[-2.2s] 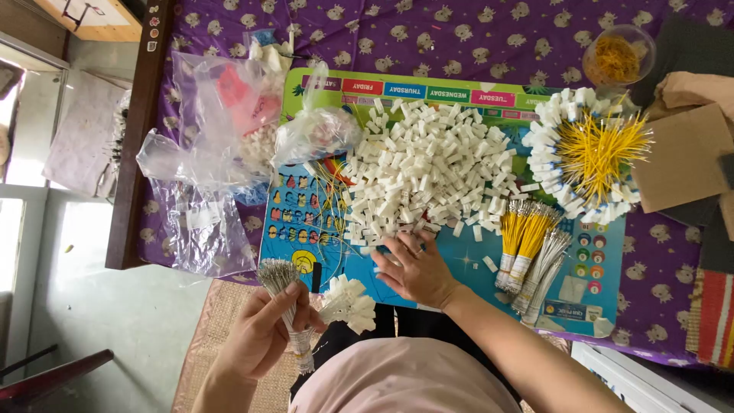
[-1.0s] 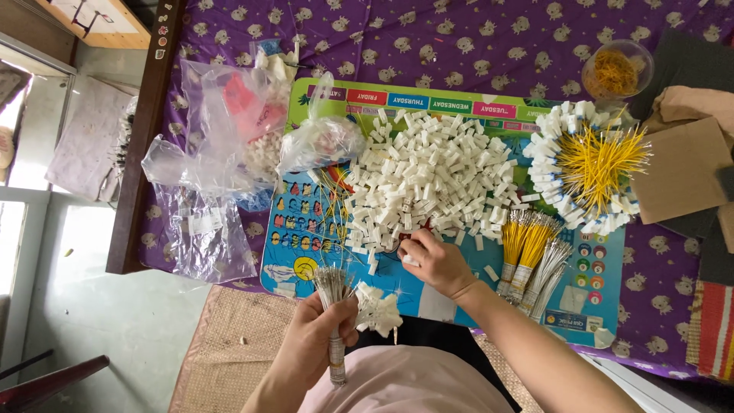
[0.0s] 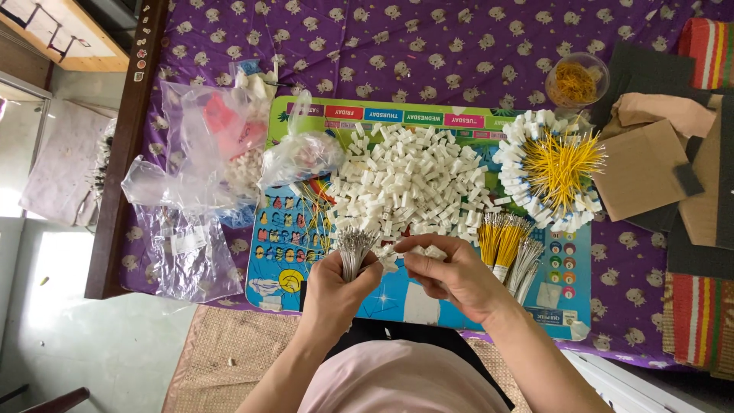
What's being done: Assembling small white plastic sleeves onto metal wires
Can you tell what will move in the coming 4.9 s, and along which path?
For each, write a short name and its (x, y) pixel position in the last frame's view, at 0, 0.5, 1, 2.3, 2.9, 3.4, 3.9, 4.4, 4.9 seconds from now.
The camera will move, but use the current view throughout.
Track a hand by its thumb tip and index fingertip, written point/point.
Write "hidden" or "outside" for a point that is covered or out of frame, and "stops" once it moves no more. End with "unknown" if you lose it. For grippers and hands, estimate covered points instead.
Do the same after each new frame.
bundle of white metal-tipped wires: (353, 259) (349, 261) (360, 264) (375, 266) (379, 271) (385, 274) (384, 270) stops
handful of white plastic sleeves: (429, 254) (426, 264) (434, 266) hidden (450, 290) (447, 292) (447, 274) hidden hidden
left hand: (380, 266)/(371, 280) (378, 266)/(374, 276) (382, 278)/(361, 293) (397, 280)/(382, 292) (401, 289)/(390, 300) (406, 300)/(365, 307) (403, 297)/(385, 310) (409, 290)/(397, 308) (404, 287)/(387, 307)
right hand: (405, 260)/(396, 251) (403, 266)/(395, 263) (418, 274)/(413, 260) (422, 264)/(410, 260) (430, 263)/(412, 260) (420, 265)/(427, 269) (419, 262)/(417, 262) (402, 274)/(400, 277) (418, 271)/(407, 267)

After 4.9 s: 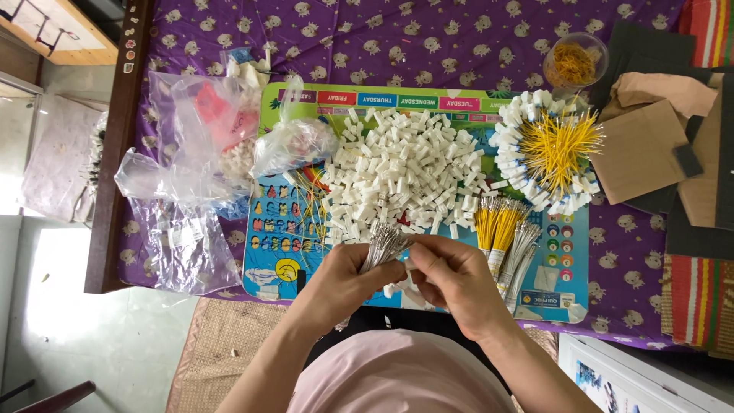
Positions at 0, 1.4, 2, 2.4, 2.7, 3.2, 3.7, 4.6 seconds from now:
bundle of white metal-tipped wires: (382, 248) (378, 244) (361, 243) (371, 251) (377, 250) (380, 248) stops
handful of white plastic sleeves: hidden (460, 271) (459, 259) (450, 272) (449, 277) (444, 259) (449, 262) (461, 261)
left hand: (400, 268)/(384, 288) (389, 255)/(367, 280) (374, 255)/(359, 278) (382, 265)/(360, 287) (392, 268)/(363, 289) (389, 261)/(366, 288) (396, 256)/(378, 284) (394, 262)/(367, 288)
right hand: (415, 253)/(403, 249) (441, 237)/(428, 230) (448, 226)/(430, 221) (429, 247)/(419, 238) (424, 251)/(419, 241) (415, 256)/(408, 246) (421, 257)/(412, 255) (439, 244)/(429, 237)

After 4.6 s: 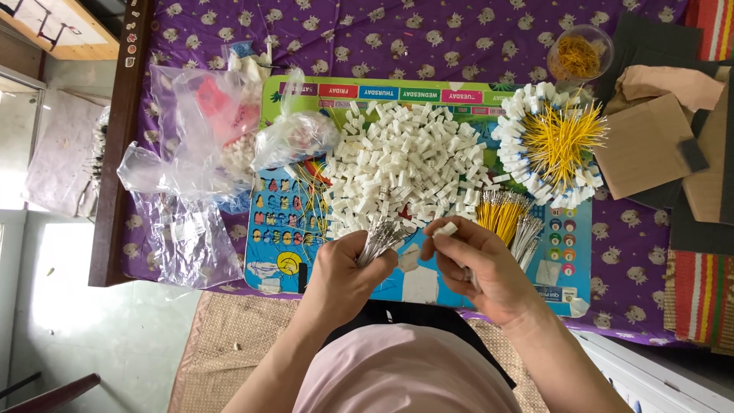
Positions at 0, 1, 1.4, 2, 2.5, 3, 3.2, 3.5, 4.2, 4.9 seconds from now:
handful of white plastic sleeves: (459, 255) (446, 258) (447, 260) (448, 262) (449, 263) (464, 261) (460, 267) (461, 256) (442, 257) (452, 260)
left hand: (392, 255)/(365, 282) (388, 249)/(358, 277) (396, 251)/(365, 278) (403, 256)/(379, 275) (396, 258)/(384, 269) (389, 255)/(369, 273) (393, 258)/(373, 277) (393, 257)/(372, 276) (397, 254)/(371, 275) (406, 252)/(377, 277)
right hand: (437, 238)/(426, 231) (434, 244)/(421, 244) (423, 245)/(407, 244) (420, 242)/(417, 254) (438, 230)/(424, 226) (448, 230)/(424, 224) (439, 241)/(421, 227) (434, 248)/(426, 226) (411, 258)/(416, 238) (418, 245)/(413, 241)

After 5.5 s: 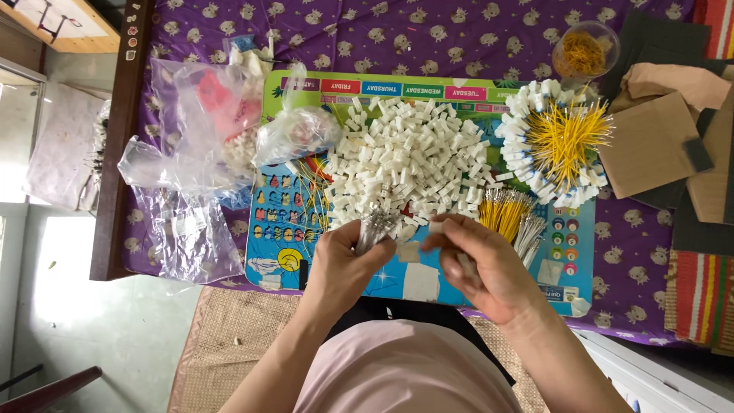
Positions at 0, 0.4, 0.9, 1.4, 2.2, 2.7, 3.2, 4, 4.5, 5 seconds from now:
bundle of white metal-tipped wires: (374, 232) (382, 231) (383, 232) (388, 235) (388, 235) (383, 234) (387, 232) (373, 228) (376, 232) (384, 231)
handful of white plastic sleeves: (462, 262) (449, 251) (436, 248) (444, 258) (451, 246) (454, 239) (452, 252) (436, 254) (426, 240) (426, 241)
left hand: (388, 243)/(375, 262) (394, 248)/(378, 269) (394, 251)/(379, 269) (399, 254)/(373, 272) (399, 250)/(380, 272) (392, 242)/(376, 270) (394, 243)/(376, 266) (383, 236)/(370, 257) (385, 241)/(376, 265) (394, 242)/(377, 267)
right hand: (447, 229)/(431, 221) (438, 251)/(424, 234) (432, 256)/(425, 242) (416, 260)/(411, 247) (431, 246)/(423, 248) (454, 243)/(446, 228) (435, 255)/(434, 243) (424, 260)/(416, 232) (433, 242)/(432, 228) (433, 244)/(433, 230)

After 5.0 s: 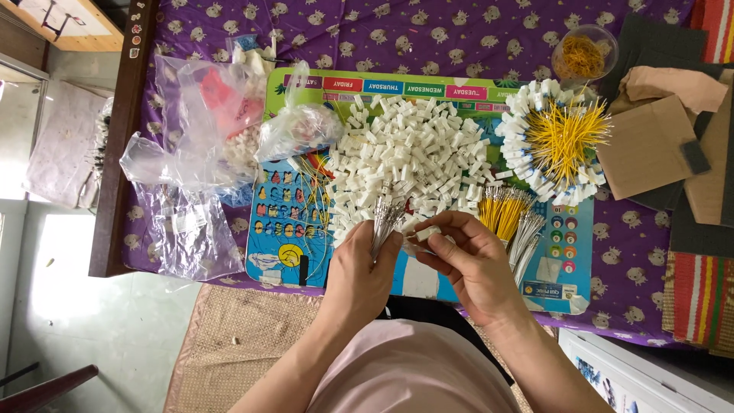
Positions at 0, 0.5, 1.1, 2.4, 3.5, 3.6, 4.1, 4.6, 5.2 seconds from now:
bundle of white metal-tipped wires: (385, 224) (390, 229) (388, 233) (394, 238) (355, 227) (352, 234) (354, 229) (364, 228) (376, 230)
handful of white plastic sleeves: (427, 234) (422, 241) hidden (441, 240) hidden hidden hidden hidden hidden
handful of white plastic sleeves: hidden hidden hidden hidden hidden hidden (445, 189) (452, 213) (430, 226)
left hand: (396, 234)/(378, 259) (400, 240)/(386, 265) (409, 248)/(393, 263) (406, 251)/(392, 257) (374, 235)/(368, 244) (373, 243)/(360, 258) (367, 239)/(362, 258) (378, 239)/(368, 267) (392, 241)/(374, 263)
right hand: (434, 237)/(434, 223) (424, 243)/(423, 230) (422, 236)/(418, 247) (449, 245)/(439, 232) (430, 196)/(454, 172) (422, 208)/(436, 185) (434, 182)/(437, 186) (445, 197)/(431, 185) (403, 227)/(398, 231)

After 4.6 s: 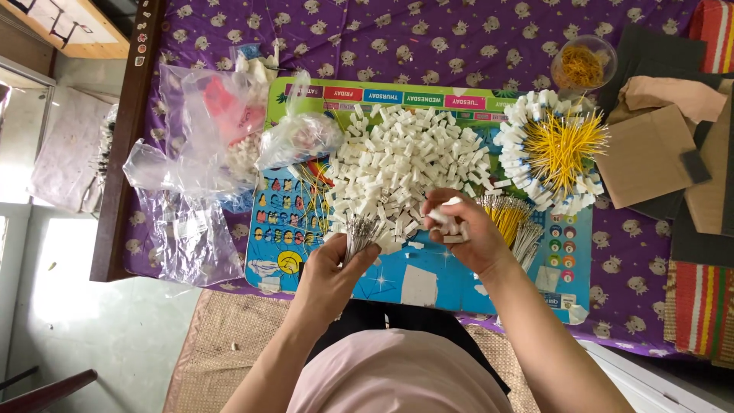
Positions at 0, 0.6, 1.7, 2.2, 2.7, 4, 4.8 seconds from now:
bundle of white metal-tipped wires: (361, 237) (373, 239) (370, 232) (373, 231) (377, 232) (366, 231) (366, 233)
handful of white plastic sleeves: (450, 223) (427, 236) (438, 248) (441, 257) (425, 247) (440, 263) (443, 262)
left hand: (375, 248)/(365, 277) (389, 251)/(371, 272) (391, 245)/(381, 266) (388, 245)/(378, 266) (392, 247)/(381, 270) (388, 243)/(378, 257) (386, 246)/(380, 261)
right hand: (442, 207)/(429, 195) (400, 236)/(396, 240) (424, 245)/(414, 226) (425, 242)/(413, 227) (412, 256)/(404, 240) (428, 240)/(413, 231) (428, 233)/(420, 224)

